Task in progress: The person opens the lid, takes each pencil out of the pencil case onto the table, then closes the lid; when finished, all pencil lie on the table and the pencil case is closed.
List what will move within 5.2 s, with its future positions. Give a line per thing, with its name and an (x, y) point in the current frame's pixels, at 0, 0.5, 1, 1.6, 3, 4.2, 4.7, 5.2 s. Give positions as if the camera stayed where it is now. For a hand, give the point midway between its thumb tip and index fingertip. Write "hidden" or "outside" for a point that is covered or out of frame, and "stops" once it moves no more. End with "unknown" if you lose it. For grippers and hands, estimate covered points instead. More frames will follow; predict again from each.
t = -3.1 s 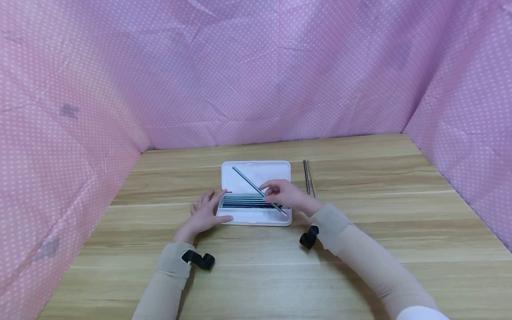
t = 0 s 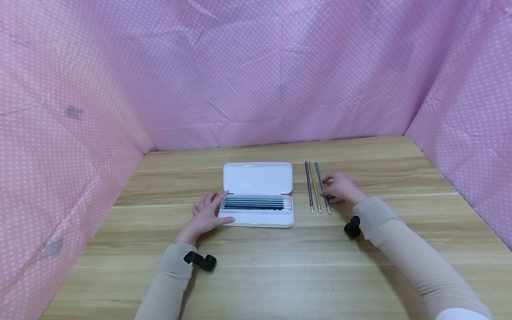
right hand: (321, 189) (319, 188) (318, 187) (312, 183) (274, 198) (258, 202) stops

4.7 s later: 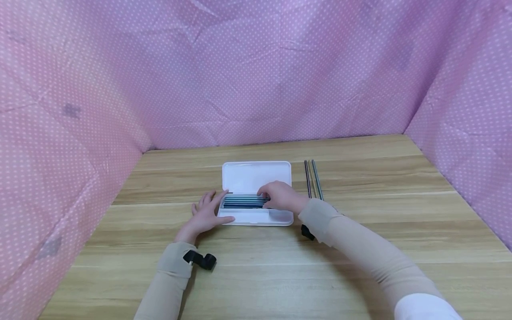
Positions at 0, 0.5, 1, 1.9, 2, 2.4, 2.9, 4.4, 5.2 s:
dark blue pencil: (256, 206) (256, 206) (257, 204) (258, 198) (259, 197) (264, 188) (277, 184) (333, 182) (329, 185)
right hand: (258, 204) (258, 204) (259, 205) (259, 201) (260, 200) (265, 192) (278, 186) (333, 184) (329, 188)

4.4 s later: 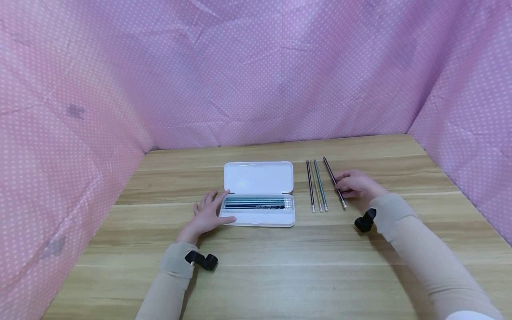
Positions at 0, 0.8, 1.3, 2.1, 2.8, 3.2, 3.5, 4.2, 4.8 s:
dark blue pencil: (335, 183) (330, 186) (325, 187) (324, 186) (323, 181) stops
right hand: (335, 185) (331, 188) (327, 188) (326, 187) (319, 184) (309, 188) (299, 193) (270, 203) (260, 206)

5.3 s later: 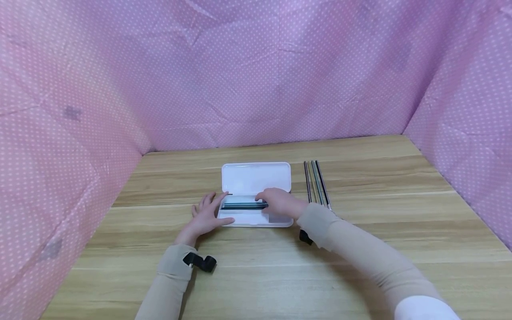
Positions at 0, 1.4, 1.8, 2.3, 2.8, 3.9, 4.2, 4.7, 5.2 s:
teal striped pencil: (254, 205) (253, 207) (253, 202) (262, 205) (275, 201) (314, 189) (326, 183) (331, 183) (332, 184)
right hand: (256, 208) (255, 212) (251, 208) (258, 207) (271, 201) (314, 186) (326, 182) (330, 180) (330, 184)

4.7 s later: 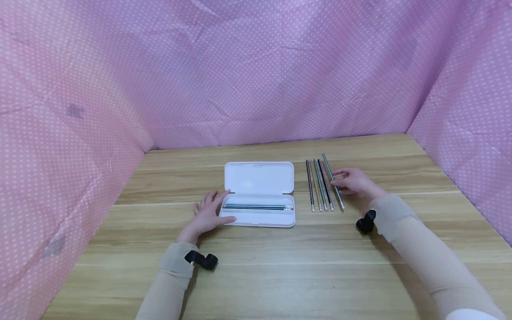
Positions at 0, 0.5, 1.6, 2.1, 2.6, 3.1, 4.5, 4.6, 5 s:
right hand: (332, 179) (332, 183) (331, 184) (330, 184) (328, 181) (305, 186) (256, 205) stops

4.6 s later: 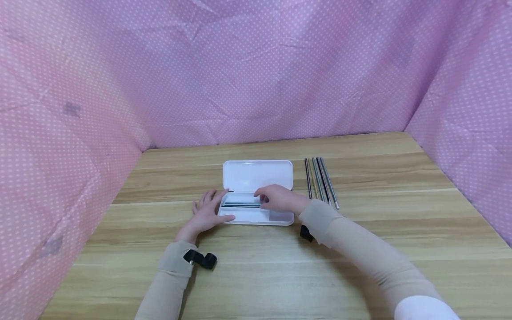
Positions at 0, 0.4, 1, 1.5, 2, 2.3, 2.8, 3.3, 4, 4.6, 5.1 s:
teal striped pencil: (255, 205) (256, 204) (257, 204) (257, 204) (258, 202) (257, 199) (257, 199) (278, 188) (316, 178) (338, 174) (343, 181)
right hand: (255, 204) (255, 206) (255, 207) (256, 206) (256, 203) (254, 202) (257, 202) (276, 189) (314, 177) (337, 174) (340, 178)

